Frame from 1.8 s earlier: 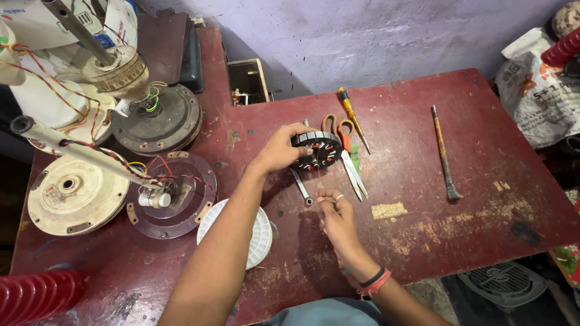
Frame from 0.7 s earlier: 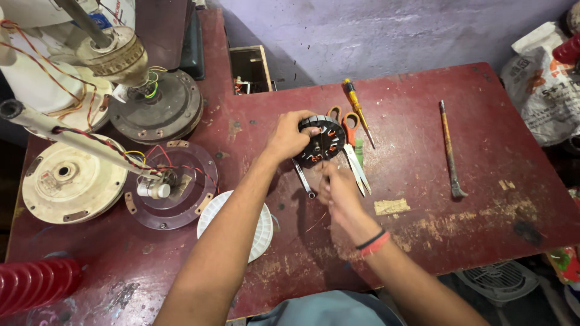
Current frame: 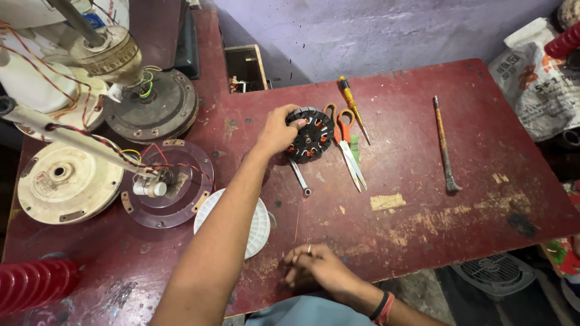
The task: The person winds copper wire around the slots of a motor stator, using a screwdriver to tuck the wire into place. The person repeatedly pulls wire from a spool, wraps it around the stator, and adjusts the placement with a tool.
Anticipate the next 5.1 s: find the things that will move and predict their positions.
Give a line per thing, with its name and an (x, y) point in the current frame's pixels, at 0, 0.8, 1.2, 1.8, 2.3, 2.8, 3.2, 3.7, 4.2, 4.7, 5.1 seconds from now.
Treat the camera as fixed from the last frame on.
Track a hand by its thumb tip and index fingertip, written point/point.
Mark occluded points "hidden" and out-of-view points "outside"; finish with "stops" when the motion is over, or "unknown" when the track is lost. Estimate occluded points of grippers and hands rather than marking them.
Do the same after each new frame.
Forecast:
thin copper wire: (297, 222) (289, 207) (298, 219) (300, 201) (293, 204) (292, 205) (300, 195) (304, 191) (309, 187) (311, 233) (315, 172)
right hand: (297, 259)/(287, 263) (312, 128)/(310, 129) (315, 167)/(311, 170) (297, 243)/(291, 244) (307, 142)/(307, 137) (307, 136)/(304, 134) (315, 117)/(314, 115) (303, 103)/(304, 104) (309, 123)/(306, 119) (317, 170)/(312, 167) (321, 194)/(312, 191)

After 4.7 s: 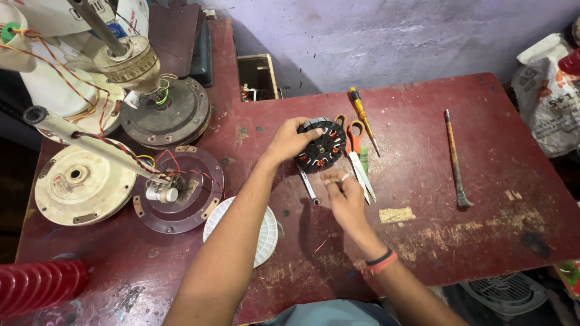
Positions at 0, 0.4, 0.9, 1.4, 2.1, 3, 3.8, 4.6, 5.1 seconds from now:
yellow-handled screwdriver: (363, 117) (363, 117) (363, 117) (363, 117) (363, 117) (364, 117) (359, 119) (383, 91) (374, 95)
thin copper wire: (321, 245) (326, 183) (331, 234) (330, 237) (295, 232) (313, 209) stops
left hand: (319, 132)/(316, 127) (320, 132)/(314, 126) (314, 134)/(308, 127) (313, 136)/(308, 128) (318, 134)/(312, 126) (325, 137)/(326, 125) stops
right hand: (327, 180)/(321, 177) (330, 204)/(321, 201) (323, 138)/(320, 141) (323, 185)/(320, 186) (294, 257)/(286, 261) (374, 125)/(377, 129) (366, 136)/(368, 129) (353, 112)/(350, 110) (346, 118)/(345, 115)

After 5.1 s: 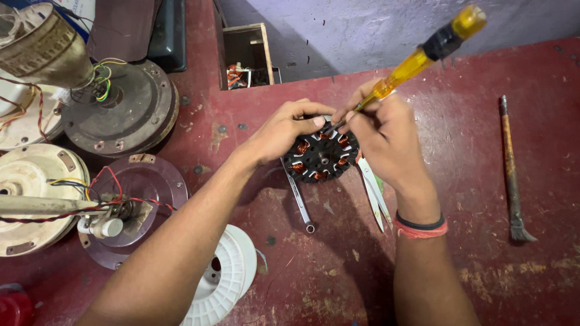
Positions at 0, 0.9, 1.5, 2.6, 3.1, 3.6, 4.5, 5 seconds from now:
black motor stator with copper coils: (321, 152) (320, 150) (329, 151) (310, 170) (311, 170) (309, 170) (329, 149) (328, 148)
yellow-handled screwdriver: (399, 77) (457, 69) (440, 72) (385, 84) (371, 86) (370, 93) (432, 72) (395, 76)
thin copper wire: (289, 261) (289, 261) (289, 261) (272, 216) (277, 207) (277, 198) (306, 255) (306, 255)
left hand: (322, 122)/(335, 116) (321, 142)/(336, 120) (327, 141)/(342, 122) (317, 126)/(297, 134) (313, 126)/(301, 137) (318, 120)/(302, 135) (323, 142)/(333, 125) (327, 143)/(338, 120)
right hand: (354, 113)/(351, 108) (396, 95)/(391, 90) (387, 87)/(376, 88) (344, 112)/(340, 114) (334, 117)/(330, 120) (338, 114)/(333, 118) (385, 90)/(381, 92) (353, 101)/(357, 102)

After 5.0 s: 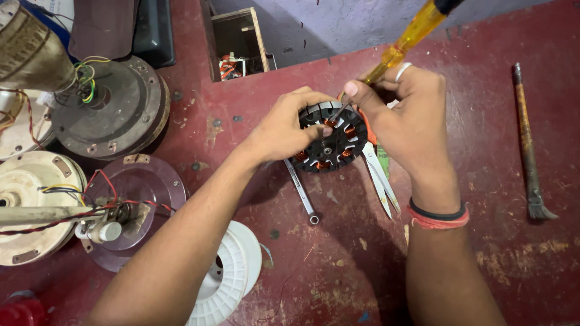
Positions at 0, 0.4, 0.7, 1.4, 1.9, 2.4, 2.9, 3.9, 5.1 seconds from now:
yellow-handled screwdriver: (395, 54) (418, 92) (459, 93) (436, 106) (432, 116) (404, 142) (379, 156) (426, 124) (411, 119)
right hand: (351, 86)/(356, 86) (350, 119)/(351, 108) (366, 114)/(371, 105) (361, 123)/(359, 114) (360, 128)/(357, 116) (353, 142)/(349, 128) (334, 141)/(340, 127) (354, 133)/(350, 125) (401, 112)/(416, 109)

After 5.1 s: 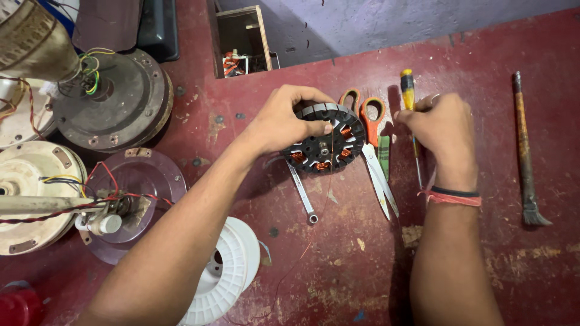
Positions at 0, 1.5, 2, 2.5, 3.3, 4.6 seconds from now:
yellow-handled screwdriver: (412, 122) (397, 131) stops
thin copper wire: (306, 249) (269, 241) (326, 144) (326, 141) (291, 193) (311, 216)
left hand: (328, 131)/(332, 110) (329, 128)/(335, 111) (326, 126)/(331, 112) (324, 128)/(331, 111) (324, 120)/(334, 108) (313, 110)/(322, 103)
right hand: (402, 115)/(417, 113) (313, 195)/(300, 187) (299, 262)/(287, 265) (338, 149)/(325, 140) (277, 264)/(284, 264) (332, 98)/(335, 98)

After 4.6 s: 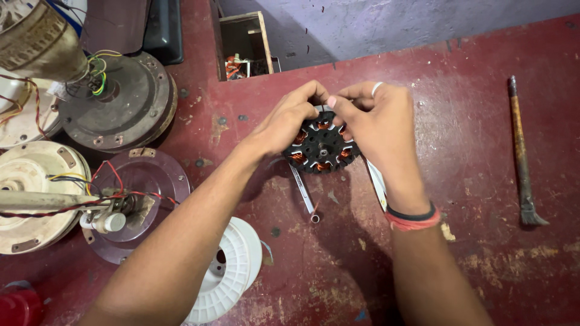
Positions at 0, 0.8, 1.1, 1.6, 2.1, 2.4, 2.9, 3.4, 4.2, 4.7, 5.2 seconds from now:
thin copper wire: (313, 214) (308, 221) (312, 230) (316, 171) (301, 168) (309, 166) (308, 183) (304, 167) (310, 162) (305, 158) (311, 153)
left hand: (314, 111)/(323, 105) (305, 105)/(309, 106) (306, 101)/(311, 107) (333, 113)/(327, 114) (328, 115)/(330, 114) (329, 123)/(333, 111) (332, 125)/(331, 115) (325, 118)/(332, 113) (327, 126)/(329, 114) stops
right hand: (333, 99)/(336, 99) (327, 116)/(324, 105) (325, 133)/(320, 121) (323, 215)/(336, 214) (338, 149)/(321, 135) (339, 147)/(326, 144) (284, 286)/(285, 283) (346, 162)/(322, 143) (310, 233)/(313, 225) (295, 277)/(297, 278) (335, 150)/(322, 146)

